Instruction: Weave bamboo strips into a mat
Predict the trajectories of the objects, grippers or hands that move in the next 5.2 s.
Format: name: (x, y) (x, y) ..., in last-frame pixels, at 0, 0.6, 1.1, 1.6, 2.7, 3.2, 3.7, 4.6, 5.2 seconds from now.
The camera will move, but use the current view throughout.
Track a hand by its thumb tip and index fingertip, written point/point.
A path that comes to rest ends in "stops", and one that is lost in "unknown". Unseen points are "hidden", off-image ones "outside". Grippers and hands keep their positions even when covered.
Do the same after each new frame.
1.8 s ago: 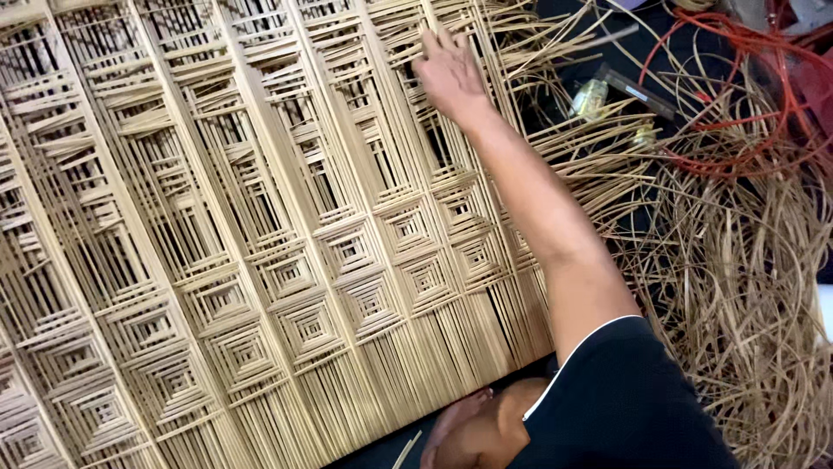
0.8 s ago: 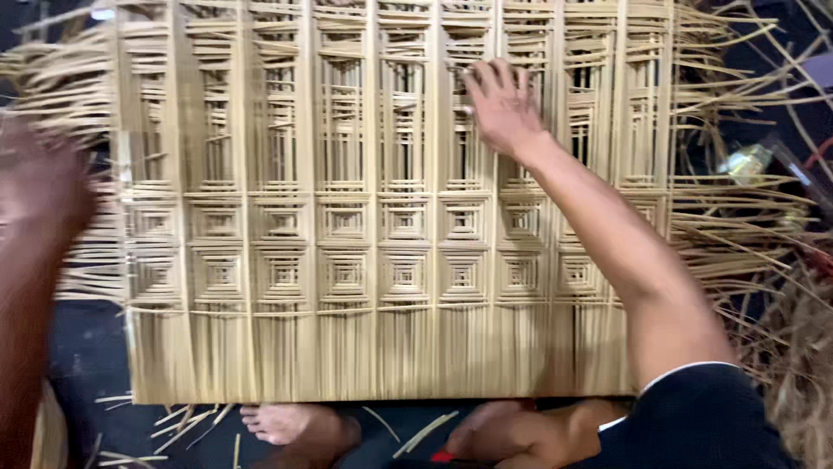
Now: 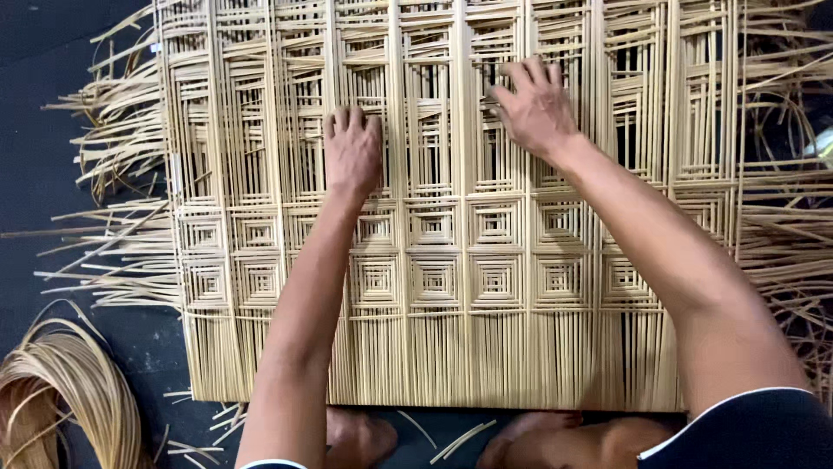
thin bamboo weaving strips: (495, 91) (495, 105) (492, 119) (494, 133) (572, 115) (573, 125) (560, 128) (567, 110) (634, 94)
left hand: (361, 151)/(372, 124) (369, 134)/(375, 114) (413, 156)/(426, 139) (437, 161)/(430, 164) (550, 150)/(553, 138) (561, 149)/(551, 144) (557, 158)/(547, 153) (546, 153)/(544, 146) (616, 123)/(627, 110)
right hand: (491, 109)/(492, 94) (500, 110)/(497, 112) (501, 139)/(490, 137) (500, 144)/(496, 146) (594, 141)/(578, 151) (661, 156)/(648, 168) (646, 108)/(635, 97) (647, 137)/(626, 124) (718, 147)/(702, 146)

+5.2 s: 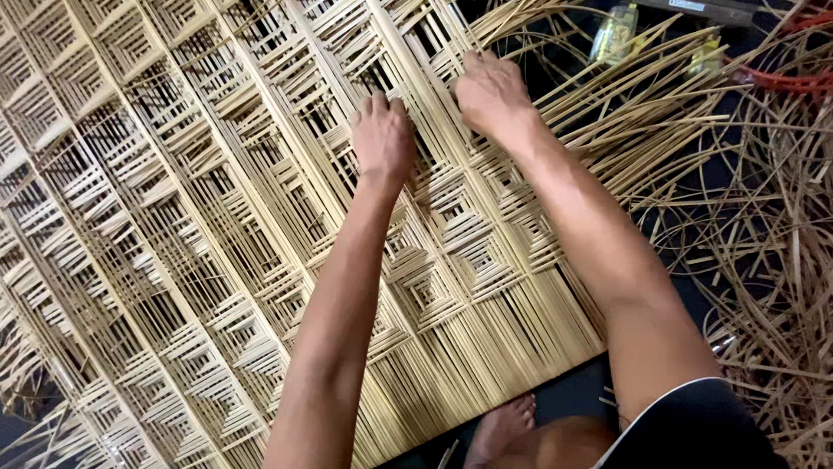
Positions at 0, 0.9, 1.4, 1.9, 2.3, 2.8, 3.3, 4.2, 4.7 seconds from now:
thin bamboo weaving strips: (388, 99) (395, 102) (396, 94) (395, 95) (395, 96) (396, 97) (400, 98) (397, 109) (400, 115)
left hand: (393, 129)/(397, 113) (406, 134)/(409, 125) (410, 132)/(409, 128) (404, 138)/(409, 134) (405, 139)/(409, 136) (404, 139)/(410, 133) (417, 142)/(411, 132) (413, 145)/(404, 147) (419, 146)/(408, 148)
right hand: (484, 105)/(474, 109) (446, 77)/(443, 66) (496, 47)/(492, 43) (487, 35)/(496, 36) (481, 24)/(492, 34) (494, 48)/(493, 48) (532, 51)/(542, 65) (515, 83)/(509, 77) (512, 76)/(516, 76)

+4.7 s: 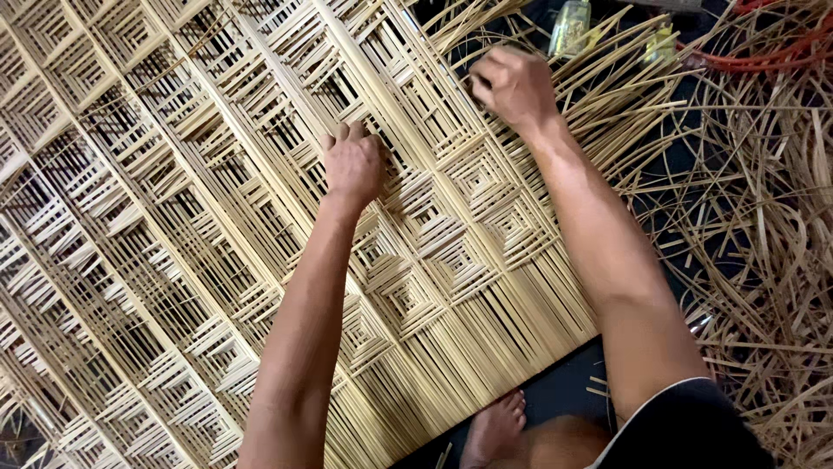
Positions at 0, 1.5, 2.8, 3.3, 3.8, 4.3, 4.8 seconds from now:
thin bamboo weaving strips: (359, 122) (305, 216) (305, 216) hidden hidden hidden hidden
left hand: (386, 151)/(376, 154) (354, 225)/(322, 196) (356, 230)/(313, 198) (257, 275)/(192, 233) (165, 369)/(117, 325) (149, 364)/(88, 329) (145, 356)/(107, 325)
right hand: (471, 76)/(474, 75) (471, 91)/(478, 90) (430, 131)/(447, 49) (345, 147)/(346, 91) (267, 306)/(260, 244) (210, 338)/(199, 278) (162, 356)/(177, 293)

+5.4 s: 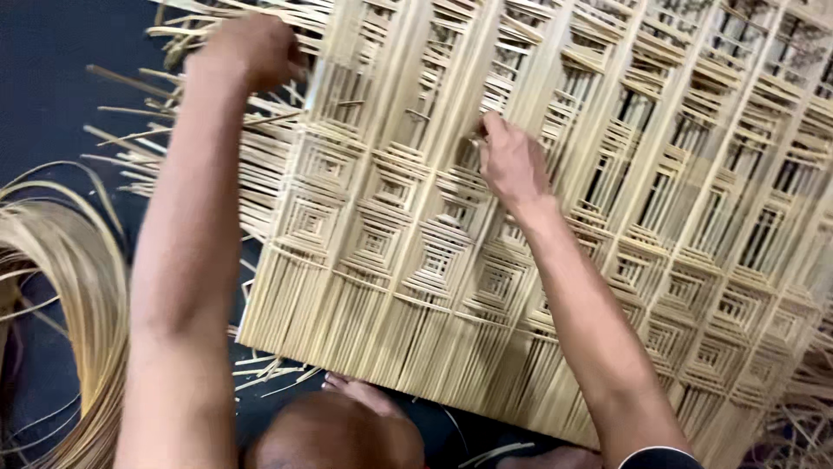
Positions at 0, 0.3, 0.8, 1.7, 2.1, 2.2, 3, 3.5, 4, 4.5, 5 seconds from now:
thin bamboo weaving strips: (487, 125) (465, 122) (467, 131) (481, 160) hidden hidden hidden hidden hidden hidden hidden
left hand: (290, 66)/(295, 57) (283, 98)/(274, 95) (280, 89)/(279, 83) (269, 83)/(277, 70) (292, 81)/(295, 70) (310, 83)/(310, 67) (357, 143)/(332, 62) (371, 137)/(356, 75) (385, 121)/(359, 62) (387, 119)/(363, 47) (395, 134)/(373, 60)
right hand: (487, 136)/(480, 132) (468, 130)/(470, 129) (477, 135)/(468, 137) (490, 169)/(486, 139) (439, 186)/(469, 153) (438, 188)/(468, 155) (438, 194)/(468, 156) (441, 193)/(467, 159) (451, 144)/(490, 105) (447, 155)/(478, 123) (445, 173)/(476, 139)

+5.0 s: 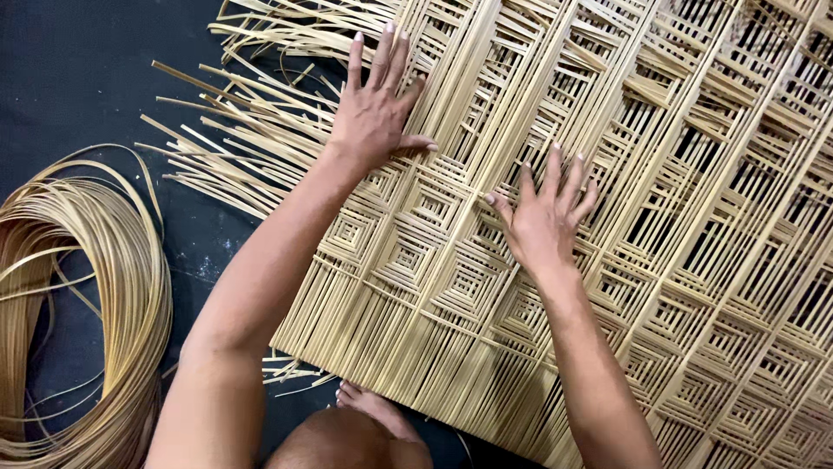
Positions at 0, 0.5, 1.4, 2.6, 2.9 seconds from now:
left hand: (442, 151)/(429, 76) (354, 51)/(355, 31) (364, 58)/(360, 56) (353, 99)/(344, 88) (352, 89)/(366, 53)
right hand: (489, 197)/(525, 164) (489, 201)/(519, 173) (488, 203)/(518, 173) (497, 193)/(525, 175) (503, 162)/(529, 144)

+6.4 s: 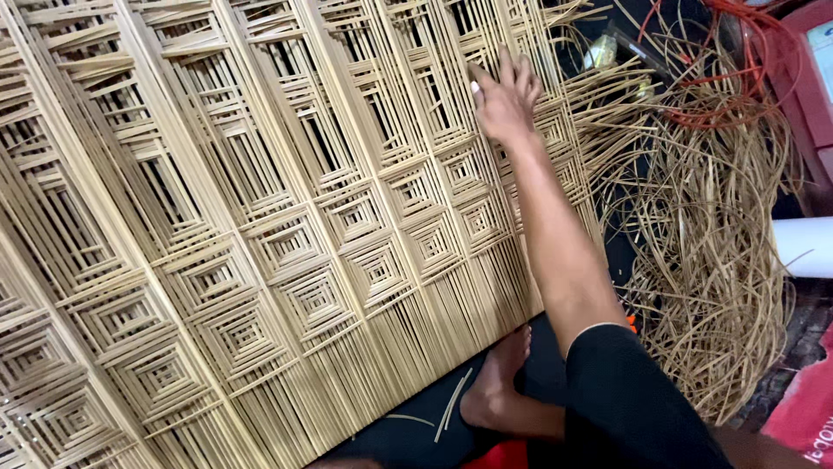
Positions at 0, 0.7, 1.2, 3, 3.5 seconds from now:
right hand: (479, 92)/(471, 62) (509, 110)/(498, 91) (601, 63)/(599, 50) unknown

